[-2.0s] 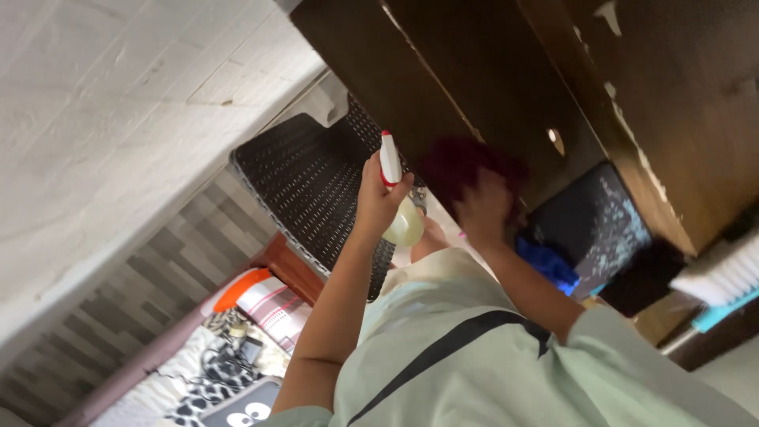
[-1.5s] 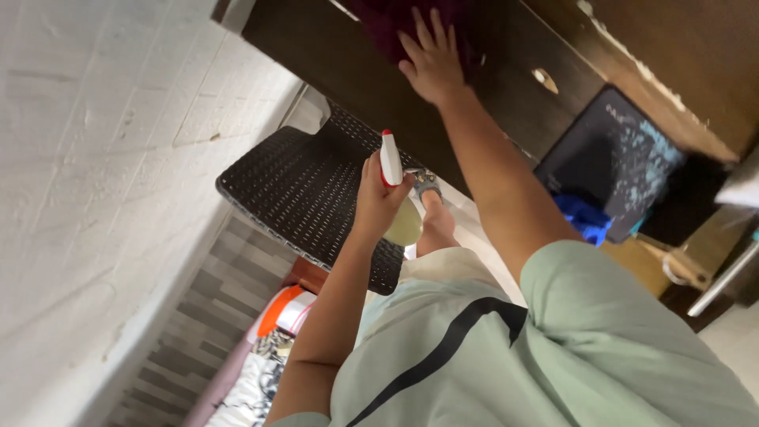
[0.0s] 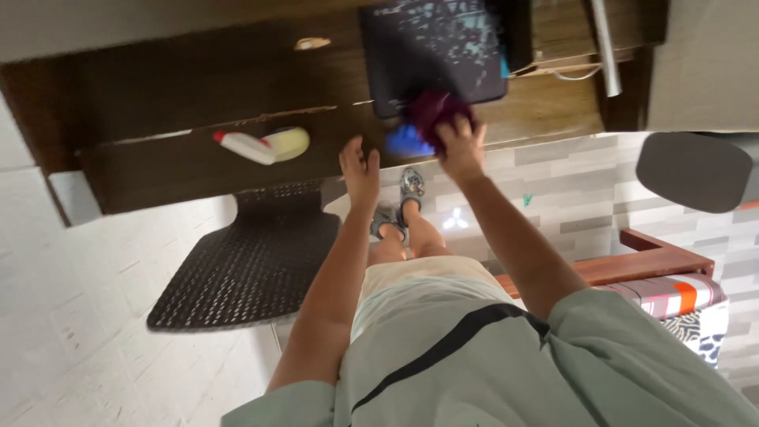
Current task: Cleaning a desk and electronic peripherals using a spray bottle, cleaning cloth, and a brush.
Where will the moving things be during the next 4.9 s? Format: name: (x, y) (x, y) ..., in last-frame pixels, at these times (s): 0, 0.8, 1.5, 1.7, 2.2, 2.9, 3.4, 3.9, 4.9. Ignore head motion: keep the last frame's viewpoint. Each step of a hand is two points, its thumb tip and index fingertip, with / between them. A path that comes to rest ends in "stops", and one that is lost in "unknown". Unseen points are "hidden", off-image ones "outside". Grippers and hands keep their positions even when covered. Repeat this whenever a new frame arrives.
maroon cloth: (436, 116) (464, 125) (488, 132) (498, 162) (385, 165) (566, 155) (512, 212) (534, 216) (638, 413)
blue cloth: (407, 140) (357, 111) (470, 159) (494, 208) (347, 200) (529, 188) (493, 223) (513, 227) outside
black mouse pad with blue pattern: (434, 53) (397, 176) (480, 167) (529, 188) (457, 100) (456, 93) (454, 78) (467, 73) (484, 109)
left hand: (373, 153)/(358, 140) (402, 218)/(401, 215) (484, 209)/(489, 179) (505, 204)/(515, 184) (498, 77)/(506, 59) (440, 43)/(431, 20) (459, 133)/(451, 78) (469, 124)/(462, 68) (611, 387)/(609, 367)
right hand: (440, 158)/(440, 131) (375, 108)/(378, 86) (481, 165)/(473, 149) (497, 208)/(496, 188) (356, 178)/(345, 169) (536, 200)/(552, 184) (504, 233)/(515, 220) (522, 240)/(535, 231) (615, 403)/(629, 411)

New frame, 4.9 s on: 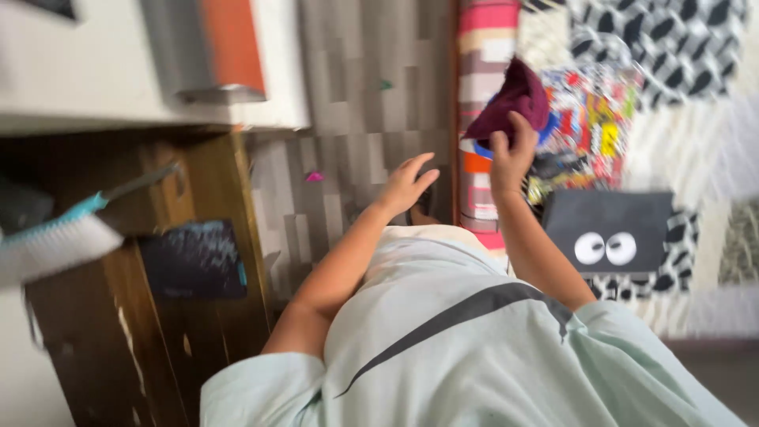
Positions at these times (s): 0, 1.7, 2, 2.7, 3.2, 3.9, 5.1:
maroon cloth: (512, 104) hidden outside outside (204, 40) (154, 78) outside
left hand: (435, 173)/(429, 154) (214, 52)/(197, 81) (216, 51)/(197, 77) (216, 50)/(199, 79) (223, 98)/(231, 92) (230, 87)/(214, 104) (240, 43)/(204, 72)

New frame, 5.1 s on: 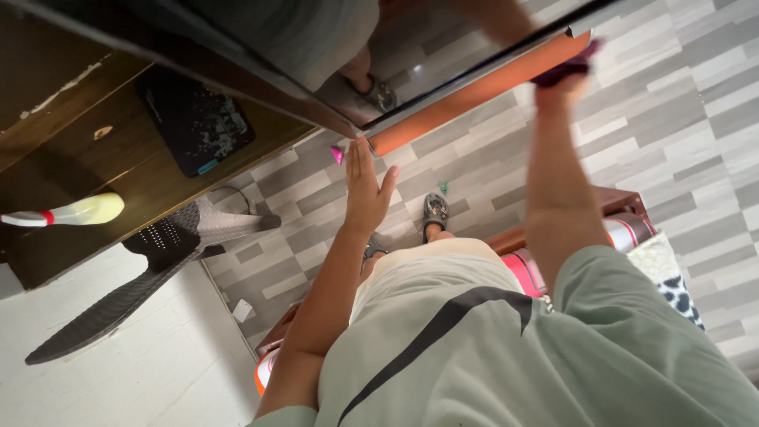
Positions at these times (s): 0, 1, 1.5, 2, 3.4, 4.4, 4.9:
spray bottle with red and white nozzle: (71, 213) (71, 213) (71, 213) (62, 206) (186, 124) stops
maroon cloth: (566, 66) (321, 204) (238, 190) (254, 94) (267, 197) (258, 210) (249, 206)
turquoise brush with metal handle: (211, 25) (211, 25) (211, 25) (209, 14) (244, 63) (266, 78) (261, 75)
left hand: (396, 169)/(362, 137) (240, 212)/(221, 206) (62, 208)/(30, 236) (58, 196)/(39, 204) (106, 54)/(91, 37) outside outside
right hand: (583, 49)/(562, 33) (315, 194)/(310, 196) (234, 172)/(246, 156) (236, 83)/(250, 57) (261, 187)/(267, 182) (260, 199)/(263, 195) (249, 197)/(252, 194)

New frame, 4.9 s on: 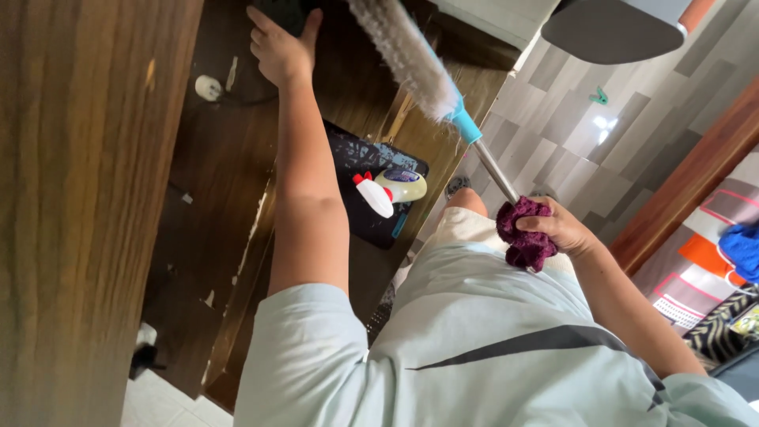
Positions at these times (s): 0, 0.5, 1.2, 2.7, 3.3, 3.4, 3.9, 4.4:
maroon cloth: (525, 232) (514, 228) (512, 225) (502, 217) (496, 216) (494, 216) (493, 213) (488, 210)
turquoise brush with metal handle: (436, 89) (424, 91) (417, 92) stops
dark gray power strip: (285, 14) (252, 7) outside (243, 32) stops
white plug with cord: (209, 88) (209, 88) (209, 88) (214, 95) (213, 96) (214, 95) (204, 94) (224, 97)
left hand: (317, 19)/(252, 11) (275, 41)/(225, 2) (261, 45)/(260, 7) (225, 96)/(214, 92) (221, 92)/(203, 91) (223, 87)/(205, 87) (191, 95)/(202, 94) (230, 100)/(219, 93)
right hand: (522, 222)/(512, 219) (511, 221)/(500, 218) (503, 220)/(494, 214) (494, 212)/(484, 206) (489, 210)/(480, 207) (488, 210)/(479, 207) (486, 207)/(476, 204) (481, 205)/(471, 201)

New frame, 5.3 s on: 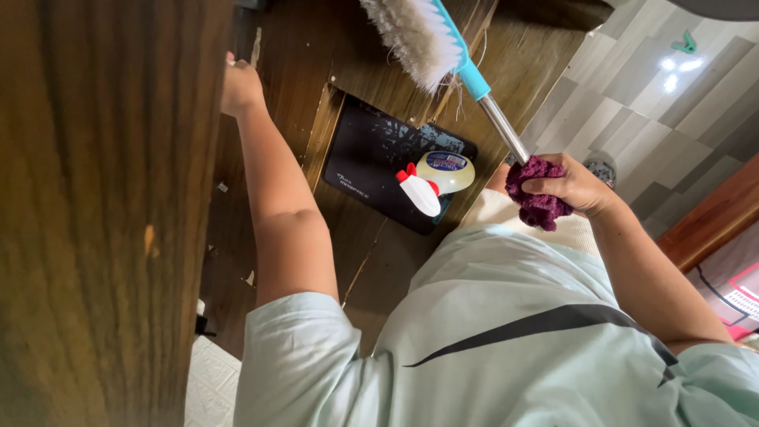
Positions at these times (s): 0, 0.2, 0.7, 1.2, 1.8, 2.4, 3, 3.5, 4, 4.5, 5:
maroon cloth: (538, 192) (537, 190) (539, 191) (539, 191) (538, 188) (560, 233) outside outside outside outside outside
turquoise brush with metal handle: (445, 53) (444, 49) (442, 49) (437, 49) (436, 43) (449, 54) (754, 230) outside outside stops
white plug with cord: (230, 61) (221, 51) (196, 26) (214, 44) (233, 63) (233, 63) (233, 63) hidden hidden hidden hidden
left hand: (236, 61)/(227, 54) (242, 58)/(232, 44) (225, 38)/(228, 38) (252, 27)/(236, 8) (259, 14)/outside (354, 86)/(346, 64) outside outside outside outside outside
right hand: (528, 186)/(518, 182) (527, 185)/(517, 183) (527, 188)/(518, 183) (526, 189)/(516, 183) (525, 186)/(514, 179) (542, 223)/(529, 214) outside/(733, 407) (731, 416)/(736, 410) (732, 410)/(743, 424) outside outside

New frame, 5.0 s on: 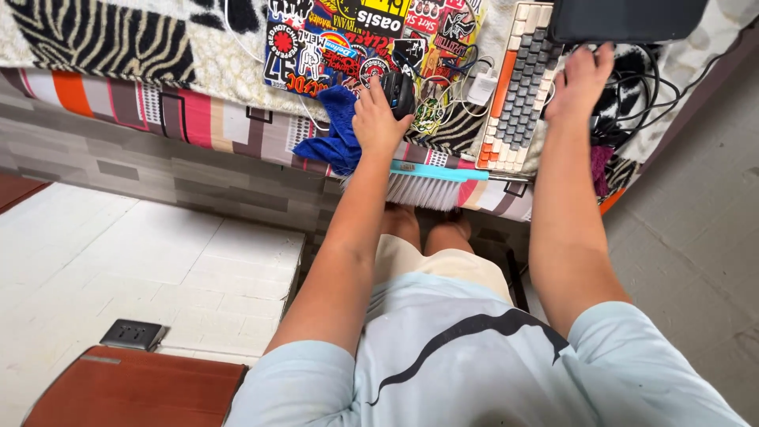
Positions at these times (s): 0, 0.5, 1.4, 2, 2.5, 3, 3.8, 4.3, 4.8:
maroon cloth: (600, 166) (600, 166) (596, 197) (582, 248) (575, 276) (572, 289) (585, 337) (564, 330) (580, 327)
dark laptop sleeve with cartoon eyes: (626, 17) (606, 54) stops
black computer mouse: (397, 94) (390, 96) (492, 186) (494, 219) (490, 226) (486, 232) (504, 184) (495, 174) (515, 157)
left hand: (412, 120)/(372, 76) (398, 119)/(373, 74) (517, 207)/(503, 164) (524, 204)/(531, 181) (518, 213)/(532, 195) (516, 216)/(541, 207) (499, 209)/(536, 210) (491, 189)/(527, 189) (496, 192)/(535, 185)
right hand: (584, 58)/(596, 50) (497, 140)/(518, 125) (586, 197)/(604, 189) (544, 222)/(566, 186) (543, 240)/(561, 208) (549, 247)/(562, 209) (535, 296)/(563, 256) (523, 296)/(531, 262) (541, 272)/(578, 242)

